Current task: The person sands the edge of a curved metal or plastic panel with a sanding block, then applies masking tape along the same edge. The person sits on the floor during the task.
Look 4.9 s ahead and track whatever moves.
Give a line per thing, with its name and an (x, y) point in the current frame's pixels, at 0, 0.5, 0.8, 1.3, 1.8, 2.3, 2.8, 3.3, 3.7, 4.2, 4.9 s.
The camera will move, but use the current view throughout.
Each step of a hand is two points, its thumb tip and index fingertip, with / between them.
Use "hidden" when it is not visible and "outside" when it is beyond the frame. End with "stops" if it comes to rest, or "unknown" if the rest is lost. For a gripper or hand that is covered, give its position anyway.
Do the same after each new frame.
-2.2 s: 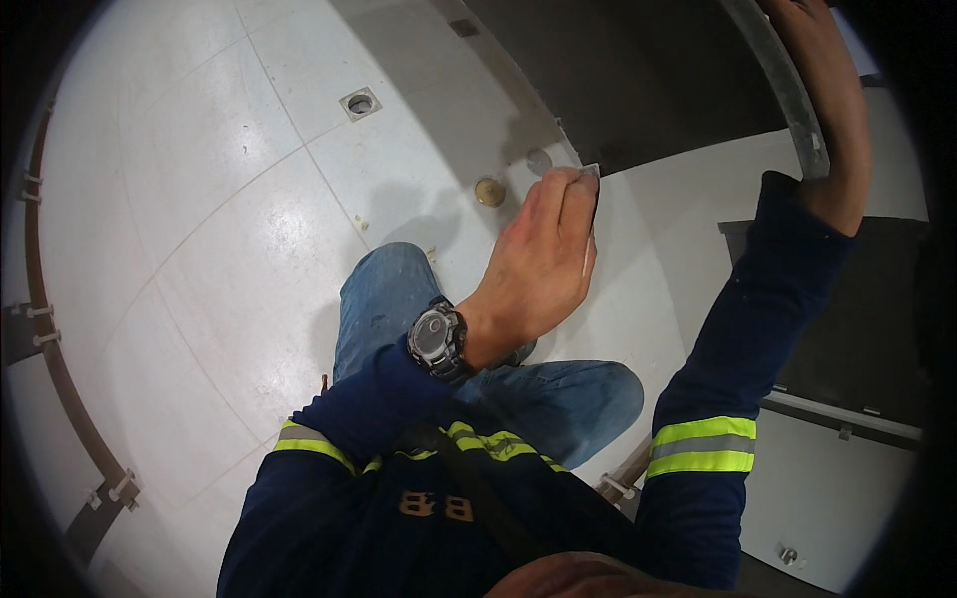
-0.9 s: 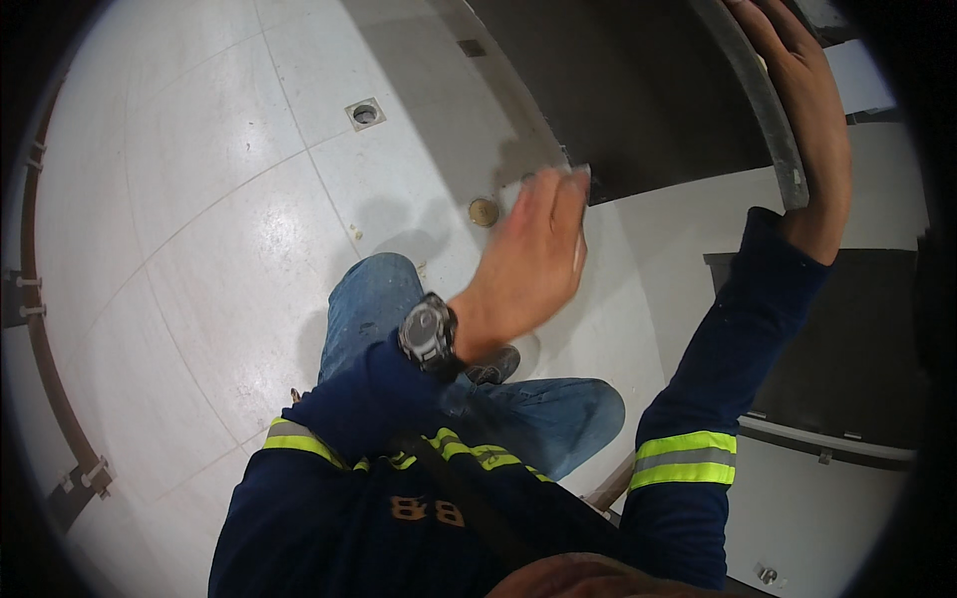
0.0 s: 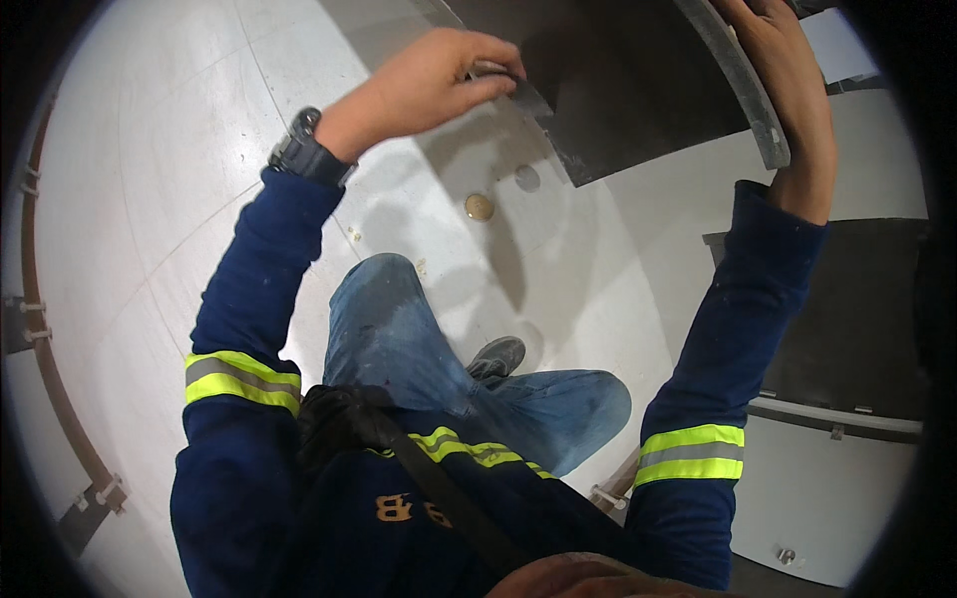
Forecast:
small metal scraper with pale handle: (508, 85) (551, 129) (561, 147) (580, 172) (524, 147) (523, 143) (538, 100) (620, 135) (644, 136) (617, 140) (545, 163)
left hand: (512, 87)/(521, 76) (529, 124)/(542, 116) (540, 129)/(554, 117) (568, 162)/(573, 153) (519, 148)/(523, 142) (524, 150)/(524, 133) (523, 99)/(525, 91) (613, 139)/(578, 148) (641, 139)/(607, 145) (642, 144)/(608, 153) (545, 161)/(530, 146)

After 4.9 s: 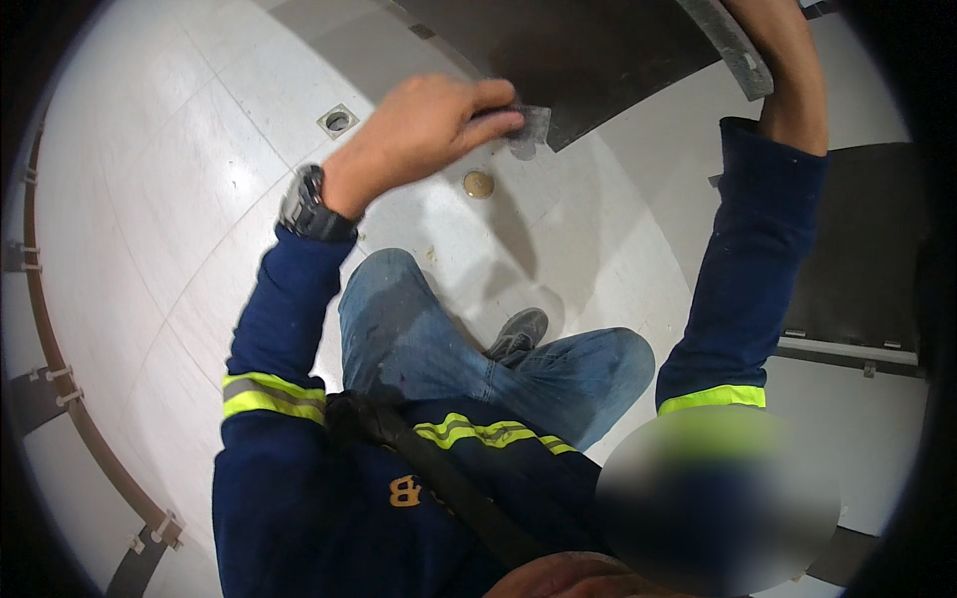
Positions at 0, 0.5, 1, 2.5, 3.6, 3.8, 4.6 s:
small metal scraper with pale handle: (516, 121) (518, 117) (551, 143) (547, 83) (430, 163) (427, 164) (552, 202)
left hand: (514, 118)/(497, 106) (517, 119)/(503, 106) (539, 139)/(524, 125) (542, 74)/(524, 102) (436, 159)/(437, 169) (434, 161)/(435, 170) (524, 268)/(547, 198)
right hand: outside outside outside outside (539, 111)/(575, 134) (565, 77)/(597, 111) (533, 228)/(549, 178)

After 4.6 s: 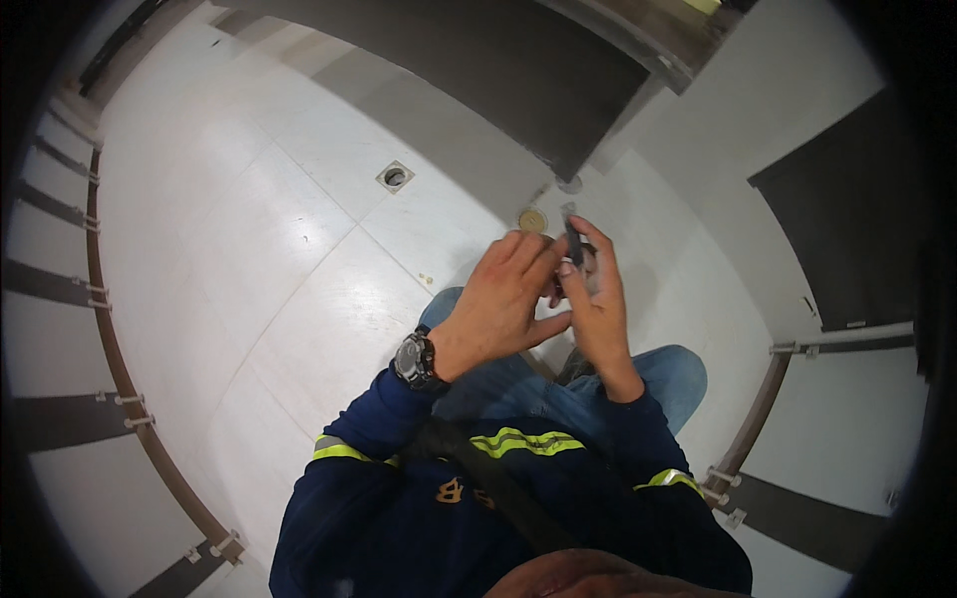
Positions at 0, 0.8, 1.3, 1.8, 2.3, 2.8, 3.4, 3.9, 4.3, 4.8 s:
small metal scraper with pale handle: (574, 244) (506, 198) (441, 90) (446, 97) (394, 75) (436, 99) (427, 95) (402, 76) (390, 73) (387, 69)
left hand: (558, 303)/(567, 241) (507, 214)/(493, 152) (455, 112)/(435, 81) (436, 102)/(423, 69) (412, 94)/(402, 66) (428, 93)/(423, 70) (424, 94)/(419, 72) (412, 84)/(404, 61) (393, 76)/(386, 58) (384, 66)/(381, 49)
right hand: (561, 268)/(571, 222) (544, 292)/(551, 197) outside outside outside stops

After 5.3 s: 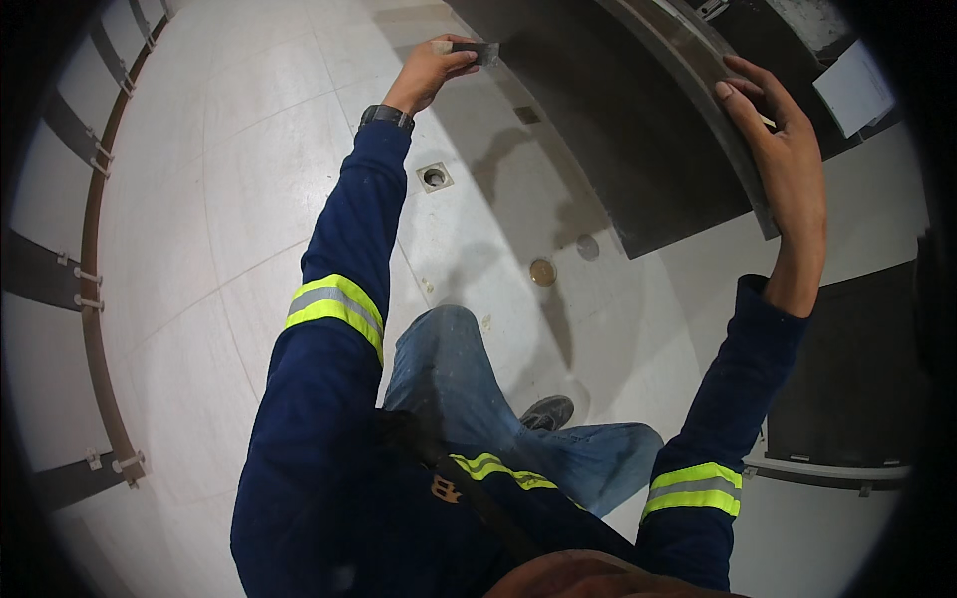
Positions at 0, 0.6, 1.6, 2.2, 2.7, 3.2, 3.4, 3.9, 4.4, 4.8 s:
small metal scraper with pale handle: (467, 51) (489, 75) (510, 102) (519, 75) (438, 1) (449, 8) outside (439, 6) (457, 20) (450, 10)
left hand: (470, 49)/(474, 45) (496, 81)/(501, 74) (520, 111)/(524, 106) (516, 78)/(516, 58) (448, 5)/outside (451, 10)/(451, 3) outside (441, 7)/(444, 2) (458, 16)/(456, 5) (450, 8)/outside

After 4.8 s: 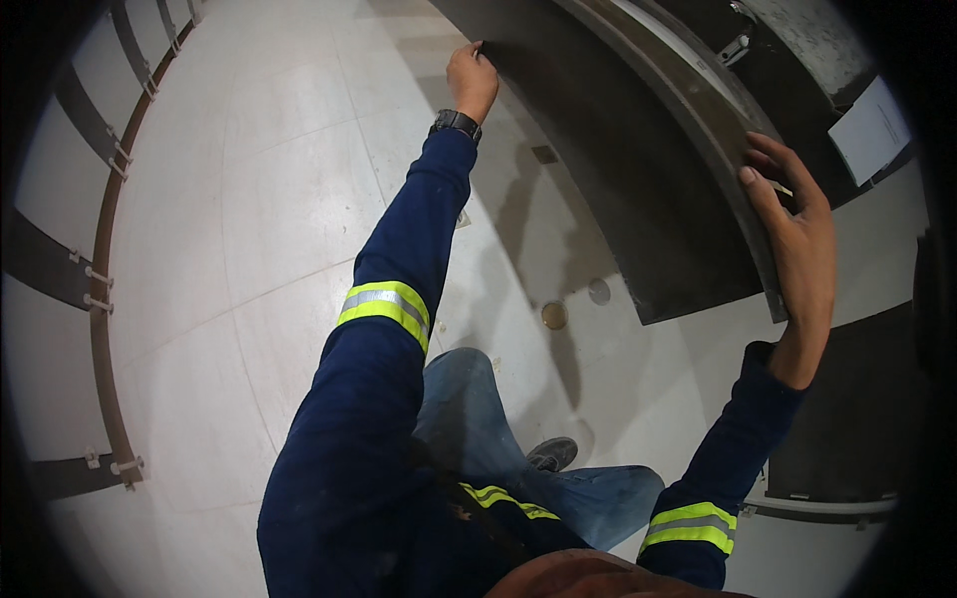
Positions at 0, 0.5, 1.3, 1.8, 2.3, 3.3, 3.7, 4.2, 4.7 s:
small metal scraper with pale handle: (477, 51) (476, 50) (474, 44) (464, 43) (456, 32) (449, 41) (505, 95) (557, 154) (823, 187)
left hand: (478, 49)/(476, 39) (478, 52)/(479, 43) (473, 28)/(469, 30) (455, 30)/(463, 34) (450, 33)/(455, 35) (450, 35)/(457, 40) (505, 105)/(506, 94) (554, 166)/(559, 145) (833, 190)/(856, 157)
right hand: (746, 171)/(753, 142) (746, 172)/(751, 144) (743, 175)/(750, 147) (743, 173)/(751, 146) (742, 177)/(751, 150) (743, 176)/(749, 149) (743, 174)/(746, 144) (741, 165)/(747, 137) (842, 177)/(821, 148)

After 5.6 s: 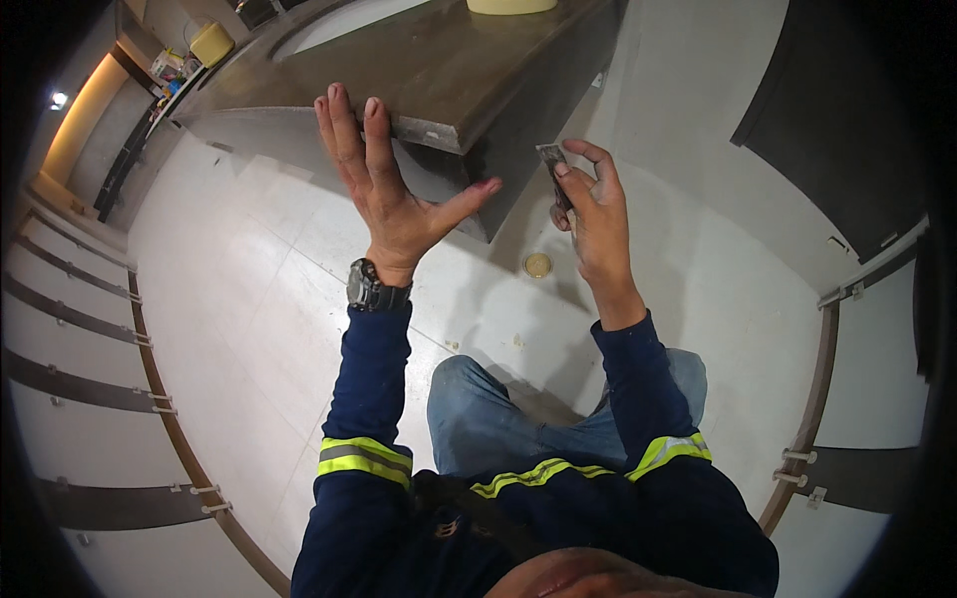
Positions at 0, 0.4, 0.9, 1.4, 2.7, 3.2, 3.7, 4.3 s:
small metal scraper with pale handle: (559, 178) (542, 220) (484, 274) (473, 241) (466, 249) (461, 253) (463, 247) (467, 231)
left hand: (508, 180)/(393, 90) (406, 130)/(334, 70) (368, 114)/(325, 76) (363, 116)/(324, 75) (371, 111)/(322, 73) stops
right hand: (563, 165)/(566, 151) (520, 239)/(540, 198) (478, 259)/(457, 255) (482, 213)/(448, 217) (465, 221)/(435, 226) (466, 218)/(434, 224) (467, 218)/(435, 222) (476, 207)/(436, 210)

